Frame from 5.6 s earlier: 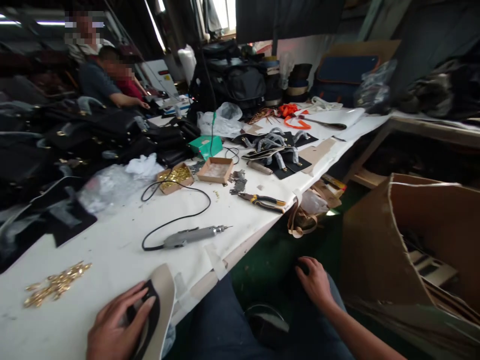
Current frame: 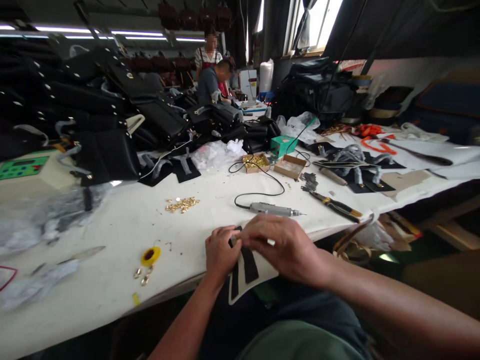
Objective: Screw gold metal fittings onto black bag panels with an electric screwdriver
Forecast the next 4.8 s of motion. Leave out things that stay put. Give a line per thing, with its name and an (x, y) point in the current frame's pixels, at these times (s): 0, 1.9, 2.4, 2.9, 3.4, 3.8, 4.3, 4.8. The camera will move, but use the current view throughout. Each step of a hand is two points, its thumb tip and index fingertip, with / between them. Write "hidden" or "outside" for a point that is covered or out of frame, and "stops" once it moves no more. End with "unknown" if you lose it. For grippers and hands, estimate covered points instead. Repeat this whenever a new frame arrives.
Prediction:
right hand: (253, 240)/(242, 242) (291, 189)/(292, 188) (290, 187)/(293, 188) (287, 187)/(286, 187) (287, 186)/(286, 186) (287, 186)/(288, 186) (289, 187)/(289, 188) (292, 185)/(294, 187)

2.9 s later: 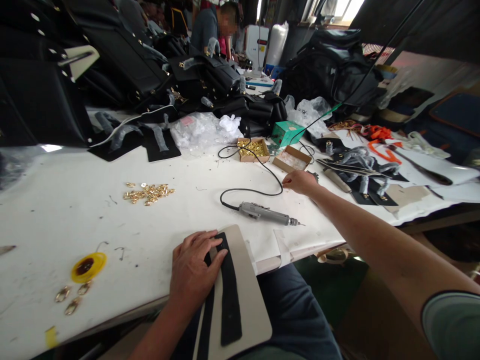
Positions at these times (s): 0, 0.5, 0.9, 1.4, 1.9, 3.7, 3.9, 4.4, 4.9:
black bag panel with beige backing and black strips: (231, 296) (230, 296) (230, 296) (231, 296) (230, 296) (234, 295) (233, 294) (236, 286) (241, 290)

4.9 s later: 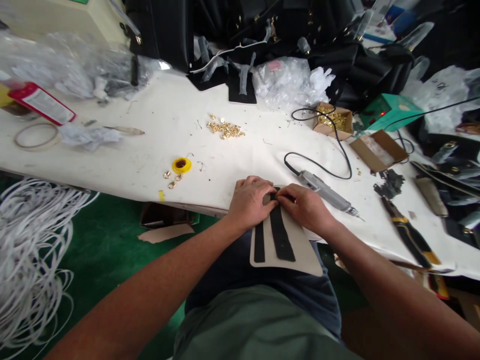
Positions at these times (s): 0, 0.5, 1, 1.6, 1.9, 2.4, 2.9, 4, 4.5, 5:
black bag panel with beige backing and black strips: (281, 234) (283, 236) (282, 235) (280, 230) (277, 226) (275, 222) (277, 227) (280, 235) stops
gray corded electric screwdriver: (326, 192) (326, 192) (326, 192) (326, 192) (326, 192) (319, 186) (367, 162) (336, 176) (322, 174) hidden
right hand: (281, 198)/(277, 201) (281, 196)/(281, 202) (280, 198)/(279, 203) (278, 198)/(280, 202) (289, 195)/(286, 198) (326, 198)/(326, 191) (327, 167)/(323, 176) (297, 172)/(300, 176) (280, 180)/(284, 180) unknown

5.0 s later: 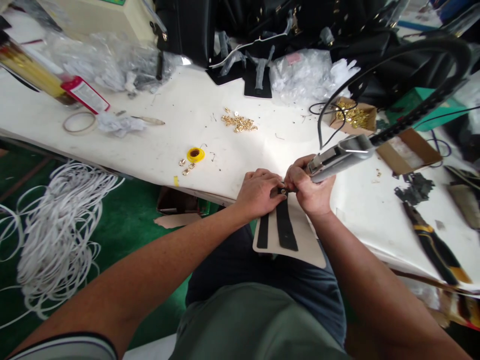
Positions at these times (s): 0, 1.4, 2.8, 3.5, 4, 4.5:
black bag panel with beige backing and black strips: (286, 227) (292, 243) (185, 267) (182, 253) (190, 254) (257, 288)
gold oval metal fitting: (186, 171) (186, 171) (186, 171) (182, 171) (202, 222) (265, 265)
left hand: (285, 198)/(284, 191) (285, 201)/(278, 192) (184, 247)/(181, 237) (179, 253)/(180, 241) (181, 264)/(190, 264) (250, 284)/(263, 285)

